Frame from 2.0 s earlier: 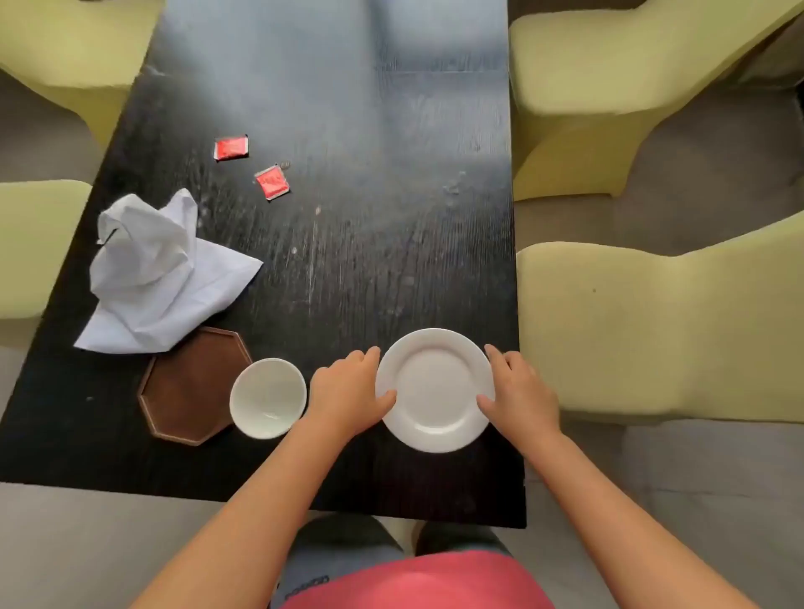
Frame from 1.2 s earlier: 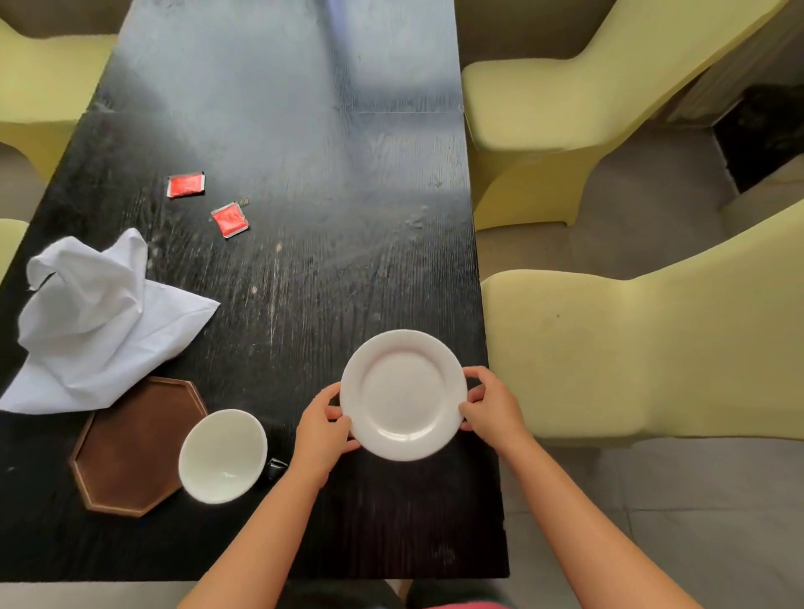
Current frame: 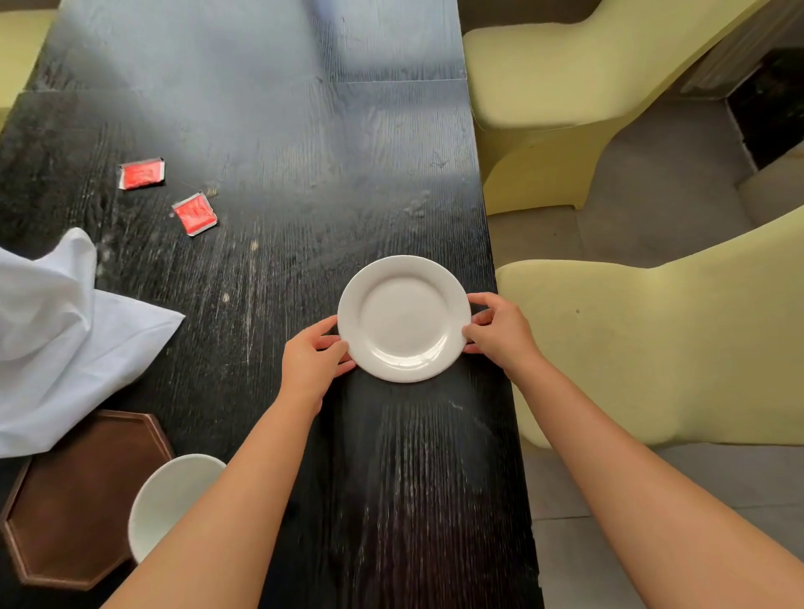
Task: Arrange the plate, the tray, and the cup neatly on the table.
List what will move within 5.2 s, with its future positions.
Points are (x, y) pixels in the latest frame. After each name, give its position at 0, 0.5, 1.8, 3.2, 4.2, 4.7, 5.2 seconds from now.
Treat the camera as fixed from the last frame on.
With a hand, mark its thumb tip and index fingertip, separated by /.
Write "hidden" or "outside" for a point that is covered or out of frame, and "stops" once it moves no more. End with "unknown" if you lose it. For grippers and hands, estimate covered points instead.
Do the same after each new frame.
brown octagonal wooden tray: (85, 497) (85, 497) (83, 500) (108, 429) (401, 193) (406, 199) (406, 198)
left hand: (347, 345)/(343, 312) (312, 338)/(317, 334) (48, 561)/(0, 526) (30, 486)/(7, 431) (343, 215)/(336, 184) (353, 213)/(344, 187) (380, 236)/(368, 199)
right hand: (469, 331)/(462, 301) (392, 340)/(395, 319) (149, 448)/(147, 425) (208, 406)/(168, 357) (458, 209)/(452, 187) (465, 210)/(456, 201) (425, 232)/(445, 195)

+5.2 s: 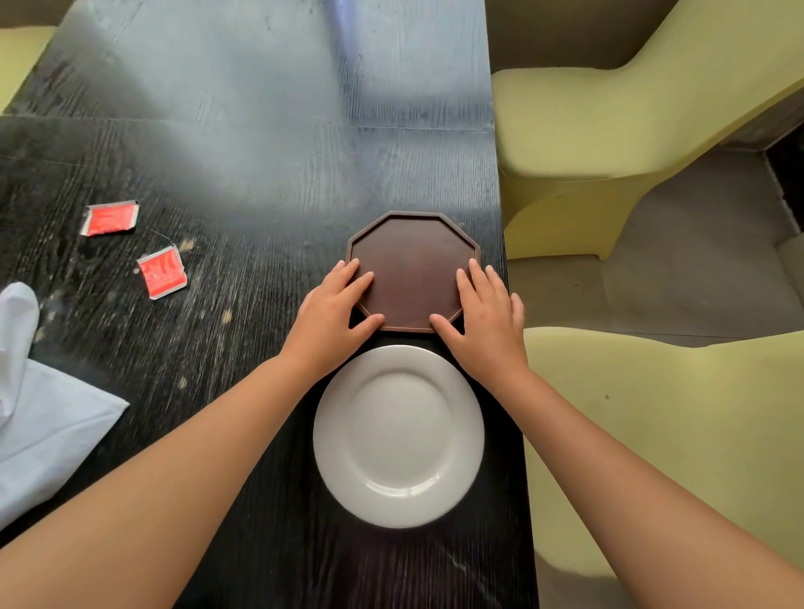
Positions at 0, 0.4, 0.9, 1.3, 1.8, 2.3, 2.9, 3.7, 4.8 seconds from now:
black and white cup: outside outside outside outside outside (206, 587) (397, 437) stops
left hand: (379, 315)/(368, 269) (335, 335)/(329, 285) outside/(32, 600) outside outside outside/(125, 561) (344, 444)/(351, 400) (358, 434)/(366, 389) (387, 499)/(355, 398)
right hand: (434, 314)/(461, 269) (410, 340)/(421, 299) outside/(154, 559) outside outside outside (388, 505)/(449, 429) (397, 489)/(458, 421) (426, 477)/(450, 425)

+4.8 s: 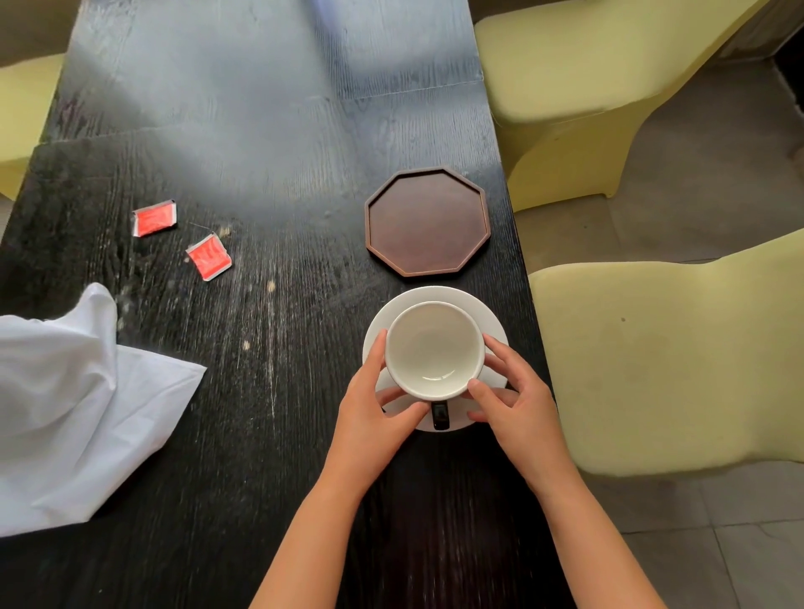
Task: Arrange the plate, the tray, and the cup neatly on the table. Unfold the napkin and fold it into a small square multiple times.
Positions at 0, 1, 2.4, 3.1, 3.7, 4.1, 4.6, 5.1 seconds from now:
white cloth napkin: (78, 408) (78, 408) (78, 408) (20, 408) outside outside outside outside
left hand: (434, 402)/(396, 324) (338, 406)/(346, 392) (3, 546)/(1, 485) outside outside outside unknown
right hand: (464, 382)/(478, 333) (461, 395)/(454, 365) (63, 521)/(52, 458) (33, 466)/(36, 478) outside outside unknown

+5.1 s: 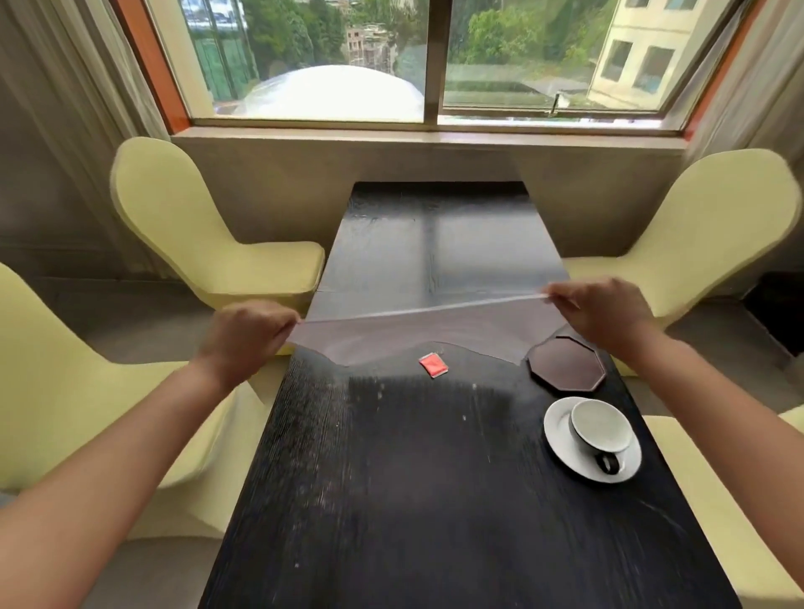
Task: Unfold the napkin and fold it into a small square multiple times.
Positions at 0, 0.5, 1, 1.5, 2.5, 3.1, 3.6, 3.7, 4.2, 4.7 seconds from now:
white cloth napkin: (425, 329) (412, 443) (413, 481) (411, 501) (415, 509) stops
left hand: (289, 321)/(288, 330) (288, 525)/(290, 533) (286, 596)/(293, 603) outside (378, 608)/(372, 556) (417, 587)/(412, 540) (414, 504)/(407, 462) (406, 492)/(396, 453) (426, 468)/(423, 433) (385, 428)/(374, 399)
right hand: (558, 298)/(556, 298) (533, 518)/(517, 510) (537, 601)/(525, 606) outside (482, 590)/(496, 546) (436, 581)/(443, 537) (457, 493)/(458, 456) (472, 480)/(477, 444) (428, 463)/(429, 432) (469, 422)/(482, 395)

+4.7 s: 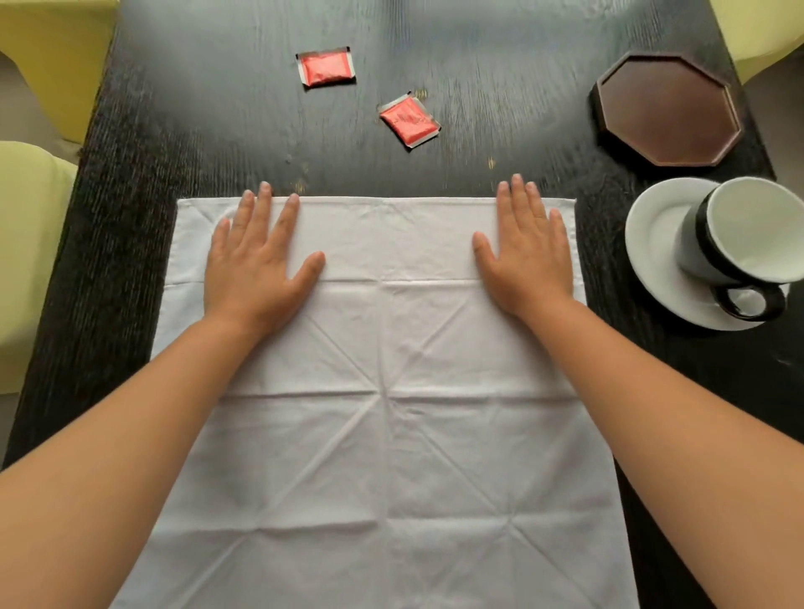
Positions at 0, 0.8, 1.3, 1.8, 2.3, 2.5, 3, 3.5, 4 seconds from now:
white cloth napkin: (382, 396) (382, 396) (375, 420) (369, 444) (365, 457) (361, 453) (364, 358) (368, 315) (367, 315)
left hand: (317, 255)/(290, 197) outside/(268, 553) outside outside outside (61, 575)/(60, 563) (98, 295)/(95, 289) (146, 218)/(145, 221) (172, 214)/(132, 168)
right hand: (481, 236)/(508, 183) outside/(510, 541) outside/(539, 608) outside outside (640, 526)/(648, 517) (595, 271)/(592, 260) (561, 205)/(555, 203) (528, 213)/(548, 169)

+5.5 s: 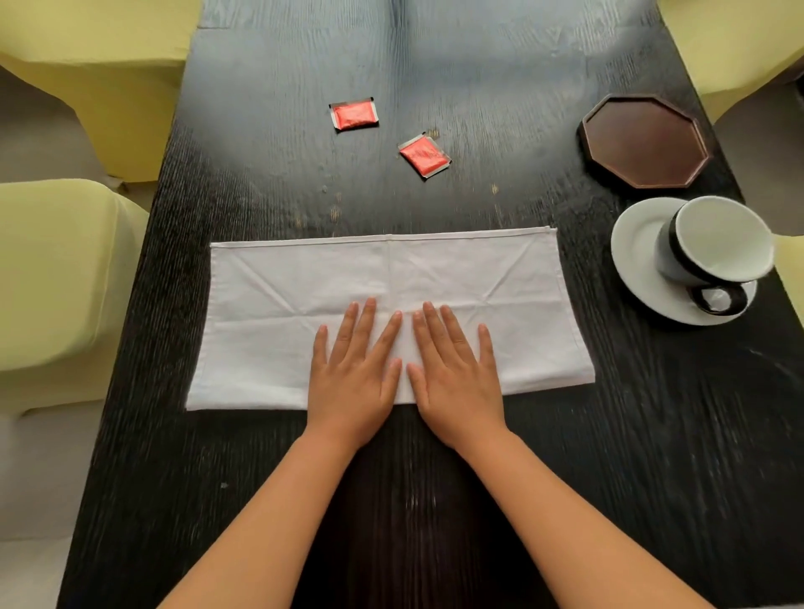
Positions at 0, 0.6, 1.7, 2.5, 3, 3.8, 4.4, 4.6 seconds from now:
white cloth napkin: (389, 315) (389, 315) (422, 446) (426, 457) (382, 471) (319, 459) stops
left hand: (393, 359)/(391, 310) (261, 389)/(227, 344) (218, 560)/(213, 566) (484, 492)/(464, 428) (415, 384)/(425, 385) (229, 395)/(236, 396) (264, 470)/(257, 407) (300, 508)/(302, 448)
right hand: (414, 360)/(423, 310) (526, 351)/(551, 301) (624, 521)/(632, 540) (639, 524)/(640, 535) (405, 552)/(410, 547) (212, 569)/(215, 576) (297, 494)/(306, 436) (316, 495)/(331, 432)

